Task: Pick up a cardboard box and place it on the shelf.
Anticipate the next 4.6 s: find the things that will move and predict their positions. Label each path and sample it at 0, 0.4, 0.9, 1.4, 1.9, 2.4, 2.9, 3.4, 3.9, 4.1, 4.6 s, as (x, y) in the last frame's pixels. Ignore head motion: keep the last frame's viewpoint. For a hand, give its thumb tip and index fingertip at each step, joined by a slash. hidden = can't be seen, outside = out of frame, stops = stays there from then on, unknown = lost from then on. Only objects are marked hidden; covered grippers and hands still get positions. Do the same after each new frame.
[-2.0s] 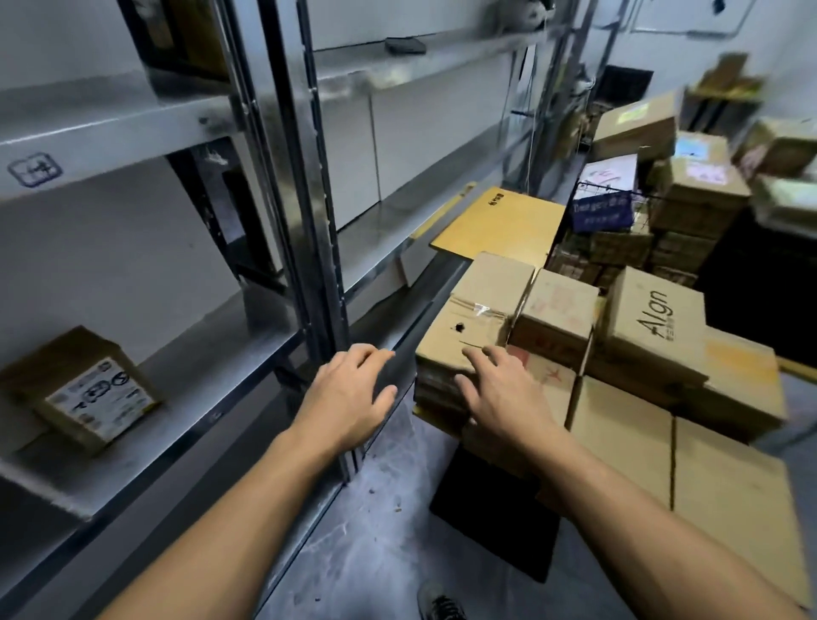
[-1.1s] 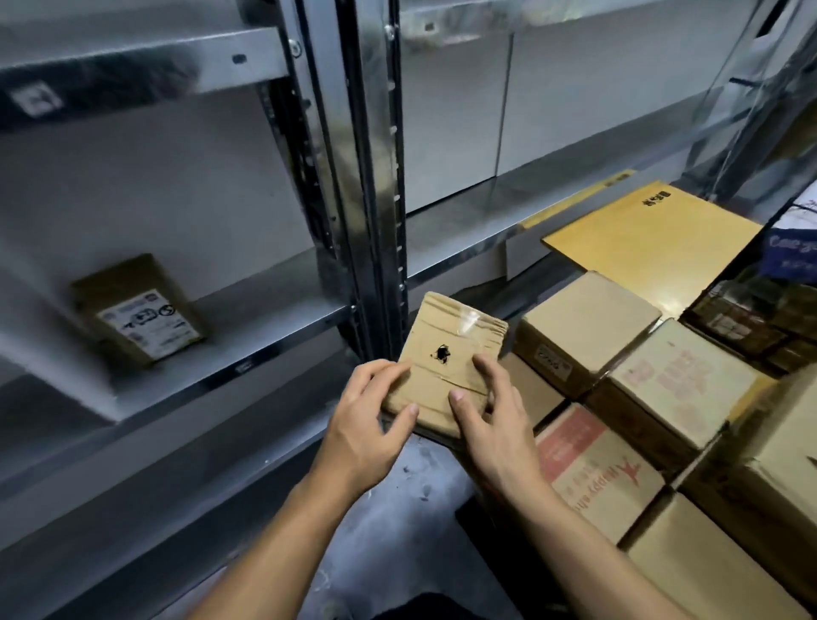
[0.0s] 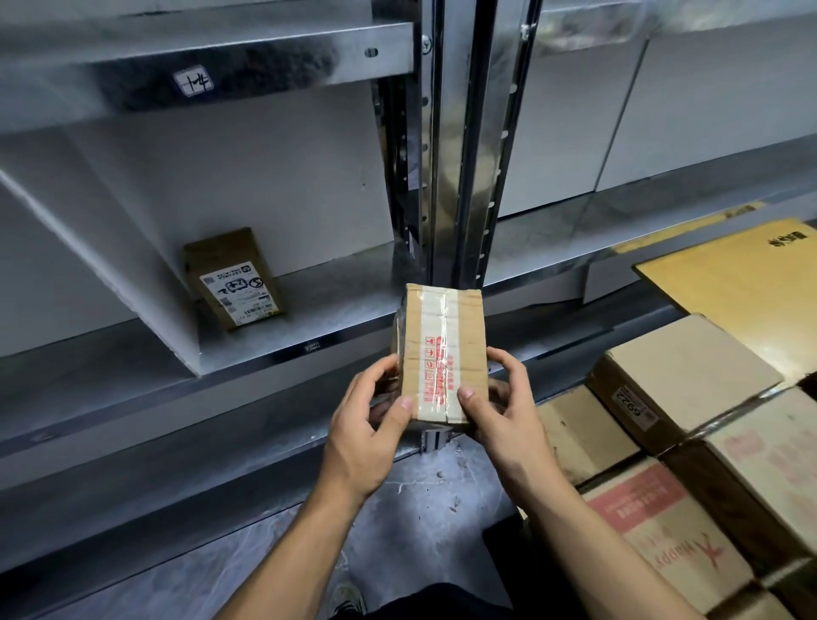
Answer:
small taped cardboard box with handwritten label: (442, 355) (407, 359) (335, 340) (312, 281) (335, 227) (335, 236) (337, 249) stops
left hand: (408, 398)/(398, 358) (379, 390)/(369, 356) (326, 381)/(317, 339) (301, 335)/(294, 289) (276, 311)/(276, 285) (288, 310)/(284, 285) (288, 315)/(285, 288) (324, 371)/(335, 340) (476, 527)/(506, 491) outside outside
right hand: (460, 387)/(479, 350) (457, 395)/(450, 362) (353, 379)/(380, 332) (330, 313)/(360, 276) (347, 251)/(373, 226) (350, 272)/(362, 238) (364, 277)/(378, 263) (383, 378)/(404, 365) (549, 603)/(588, 588) outside outside

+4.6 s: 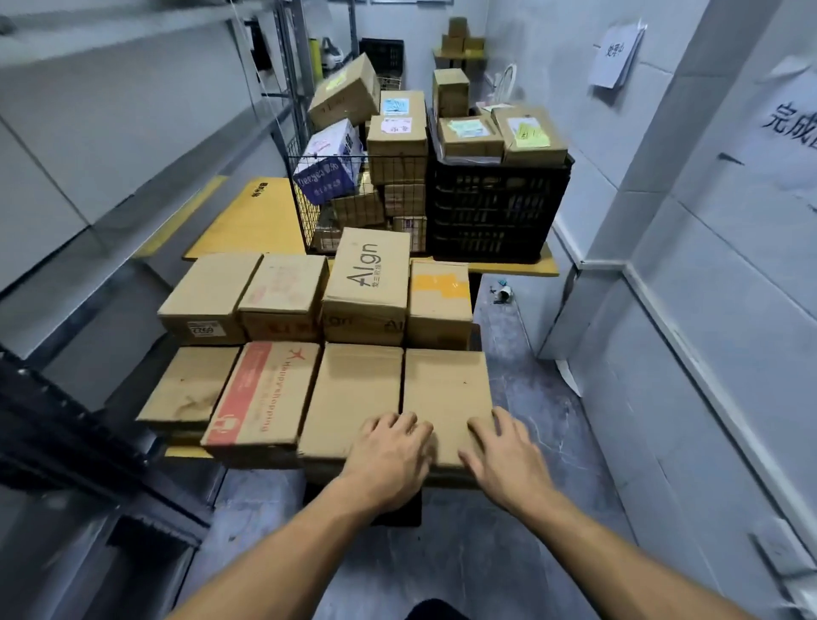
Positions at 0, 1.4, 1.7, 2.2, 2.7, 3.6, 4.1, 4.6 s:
cardboard box marked 7786: (447, 407) (484, 367) (482, 374) (485, 364) (427, 386) outside hidden hidden
left hand: (431, 455)/(428, 429) (460, 402)/(416, 365) (478, 421)/(435, 365) (452, 403)/(425, 363) (409, 431)/(379, 380) unknown
right hand: (459, 447)/(470, 428) (525, 425)/(522, 390) (518, 405)/(512, 368) (539, 397)/(536, 362) (491, 404)/(483, 370) outside unknown

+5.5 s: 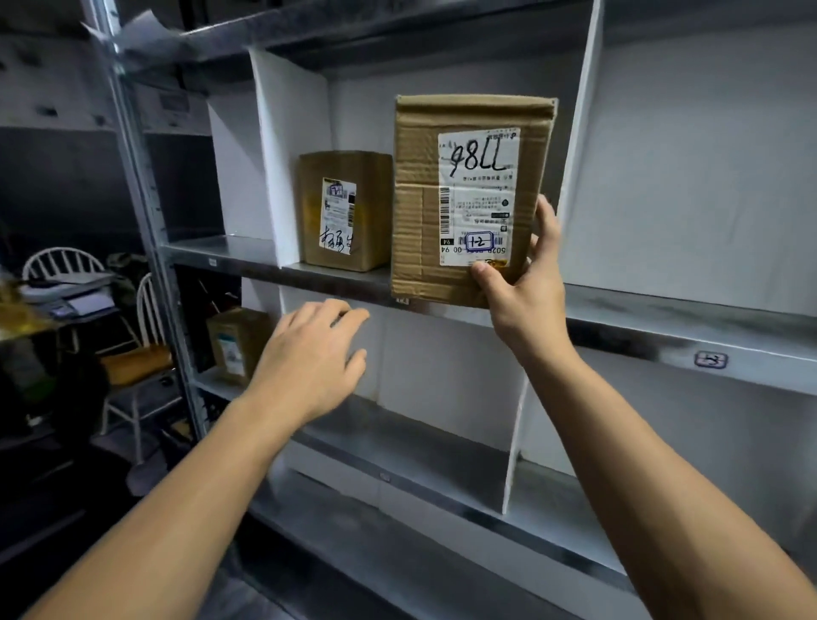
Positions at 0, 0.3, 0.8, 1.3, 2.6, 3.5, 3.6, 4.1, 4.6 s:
cardboard box marked 7786: (470, 201) (456, 202) (444, 215) (435, 215) hidden hidden hidden hidden hidden
left hand: (361, 349)/(361, 310) (355, 298)/(362, 268) (380, 287)/(391, 265) (380, 294)/(391, 271) unknown
right hand: (479, 266)/(537, 198) (473, 246)/(519, 194) (477, 257)/(524, 211) (472, 259)/(516, 220) unknown

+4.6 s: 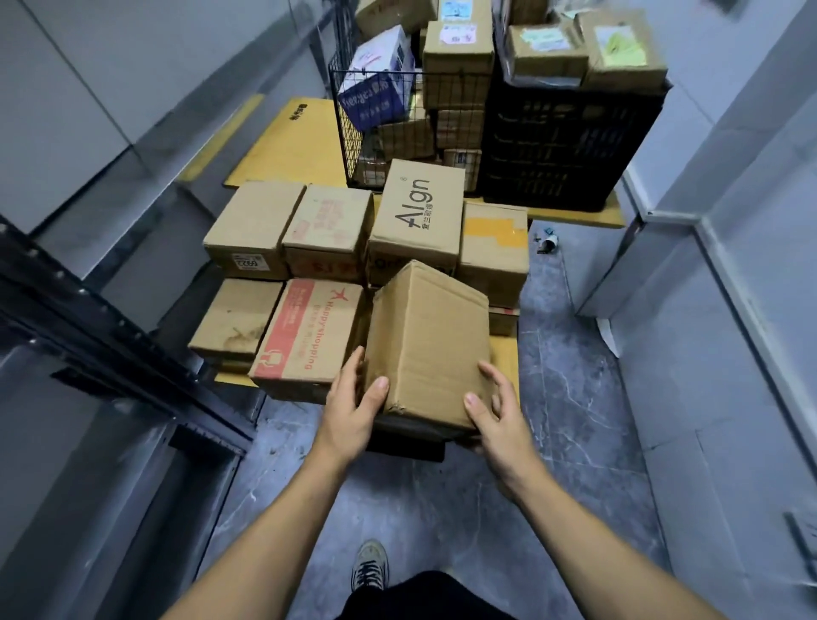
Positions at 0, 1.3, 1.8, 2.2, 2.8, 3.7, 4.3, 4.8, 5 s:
plain cardboard box with white label 2-1: (429, 348) (452, 354) (450, 372) (452, 405) outside hidden hidden hidden hidden
left hand: (386, 378)/(359, 349) (427, 415)/(384, 372) (427, 426)/(392, 373) (429, 467)/(389, 416) outside unknown
right hand: (460, 391)/(471, 361) (505, 386)/(511, 347) (512, 398)/(505, 355) (474, 457)/(507, 381) outside/(327, 530) unknown

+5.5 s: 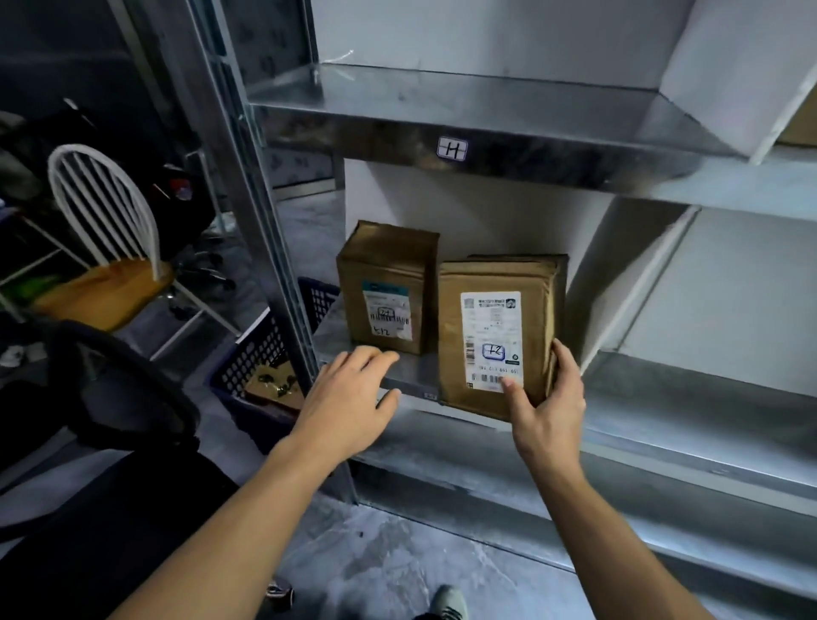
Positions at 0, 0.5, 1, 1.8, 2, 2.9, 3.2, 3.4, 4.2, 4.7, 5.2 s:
plain cardboard box with white label 2-1: (499, 336) (503, 302) (497, 297) (489, 309) stops
left hand: (395, 386)/(393, 349) (402, 359)/(402, 326) (403, 366)/(404, 333) (519, 461)/(527, 419) (646, 538)/(654, 487) unknown
right hand: (506, 379)/(552, 344) (504, 350)/(547, 327) (490, 352)/(518, 333) (569, 495)/(582, 459) (702, 583)/(716, 545) unknown

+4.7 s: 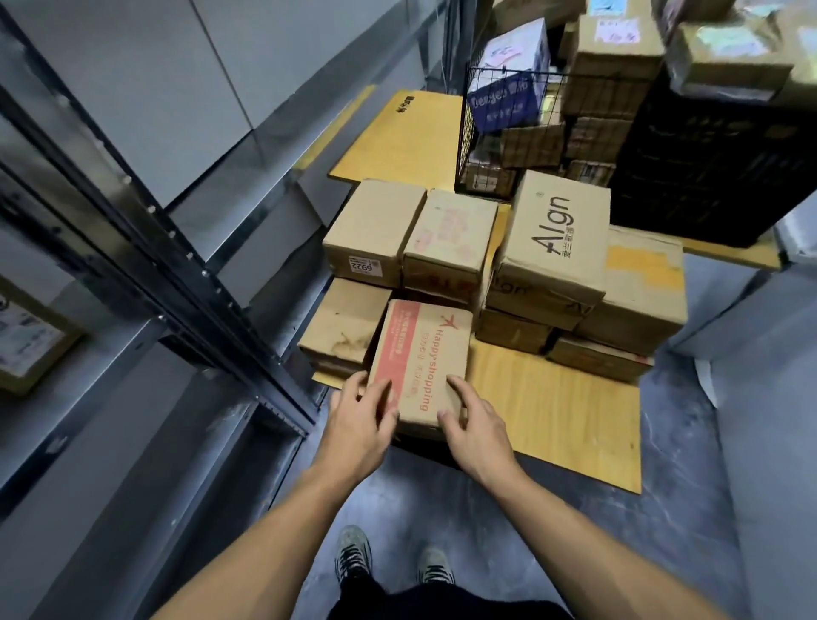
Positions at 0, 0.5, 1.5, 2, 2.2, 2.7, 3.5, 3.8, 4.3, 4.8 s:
Happyshopping cardboard box with red stripe: (423, 364) (433, 374) (431, 361) (429, 361) (438, 355) (381, 361) outside hidden hidden hidden
left hand: (394, 405)/(385, 375) (405, 412)/(397, 372) (414, 423)/(393, 374) (421, 402)/(414, 374) (436, 407)/(402, 355) (382, 447)/(345, 390) outside unknown
right hand: (442, 410)/(449, 375) (445, 400)/(463, 366) (452, 408)/(464, 361) (452, 408)/(478, 364) (466, 413)/(488, 362) (455, 412)/(444, 370) outside unknown

